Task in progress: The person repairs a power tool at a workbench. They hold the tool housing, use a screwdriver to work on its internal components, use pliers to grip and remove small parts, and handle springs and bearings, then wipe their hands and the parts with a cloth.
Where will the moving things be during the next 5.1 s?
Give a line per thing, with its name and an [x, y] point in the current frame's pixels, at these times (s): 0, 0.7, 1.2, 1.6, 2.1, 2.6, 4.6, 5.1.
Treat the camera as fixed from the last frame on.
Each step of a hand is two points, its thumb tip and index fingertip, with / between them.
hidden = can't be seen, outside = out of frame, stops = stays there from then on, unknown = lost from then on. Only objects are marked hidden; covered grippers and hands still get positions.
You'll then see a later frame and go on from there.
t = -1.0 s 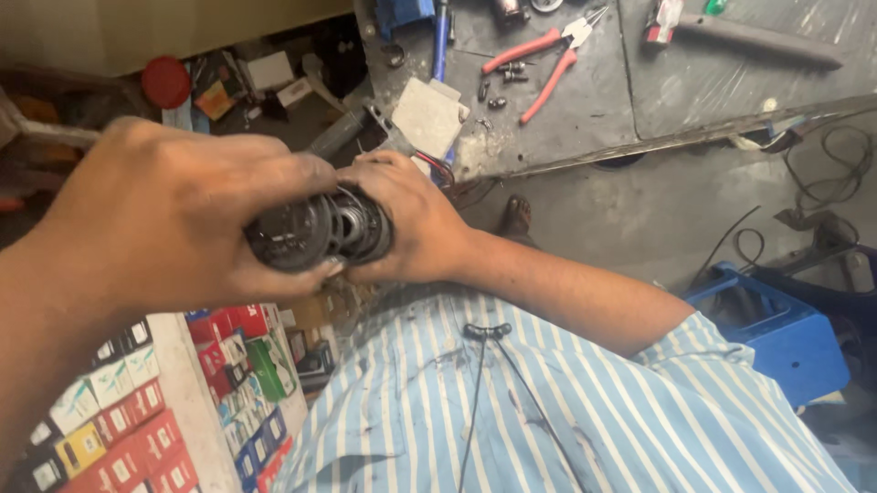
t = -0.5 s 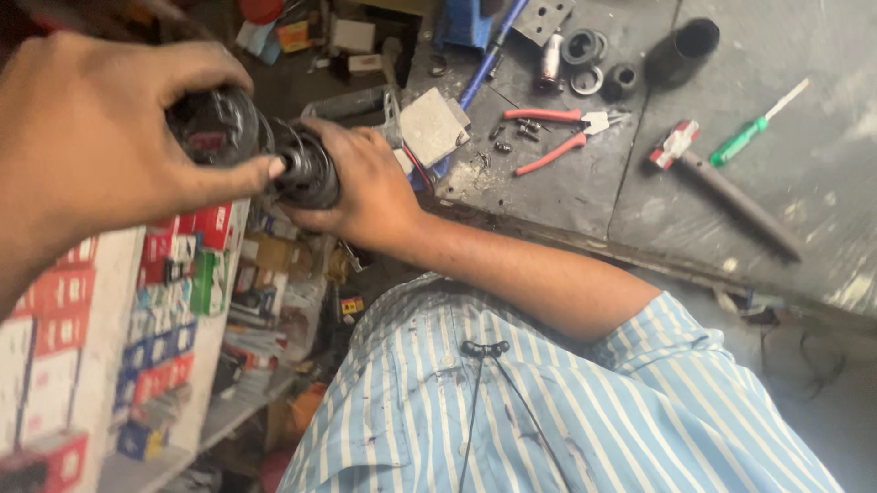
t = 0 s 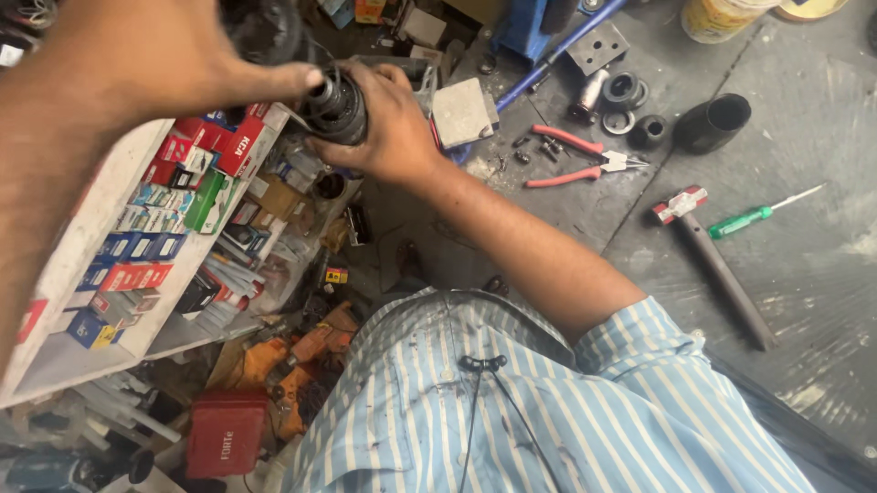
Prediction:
coil spring with round end cap: [278, 41] [280, 36] [183, 62] [195, 97] [223, 100] [238, 116] hidden [688, 92]
left hand: [300, 99]/[248, 7] [290, 72]/[230, 17] [207, 93]/[183, 42] [210, 116]/[185, 74] [211, 113]/[224, 83] [223, 126]/[243, 95] unknown
right hand: [320, 151]/[338, 65] [318, 143]/[342, 67] [335, 158]/[342, 69] [347, 171]/[368, 76] [333, 181]/[395, 85] [372, 167]/[348, 93] [620, 332]/[667, 319] [617, 248]/[650, 220]

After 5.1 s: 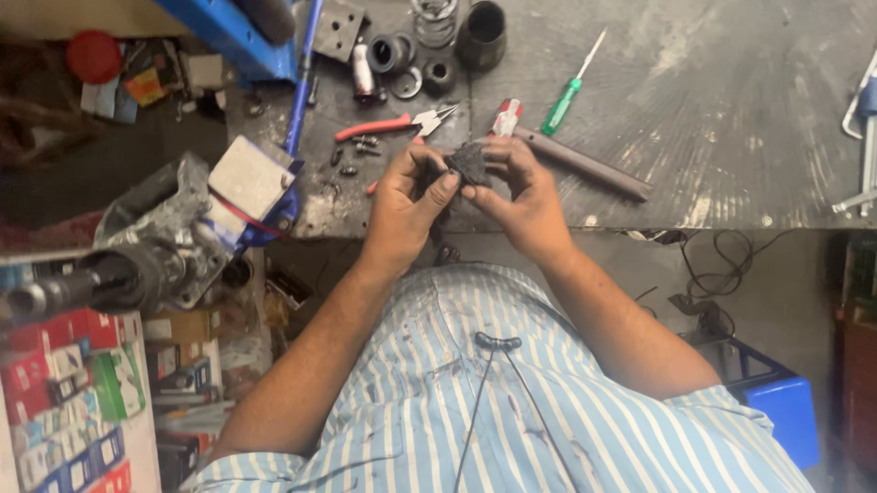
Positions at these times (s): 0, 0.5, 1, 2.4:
dark grey cloth: [466, 164] [445, 186] [402, 183] [393, 268]
left hand: [452, 175]/[441, 165] [437, 201]/[420, 168] [335, 195]/[374, 154] [413, 261]/[379, 230]
right hand: [469, 195]/[478, 153] [464, 200]/[470, 138] [479, 149]/[487, 116] [460, 226]/[367, 255]

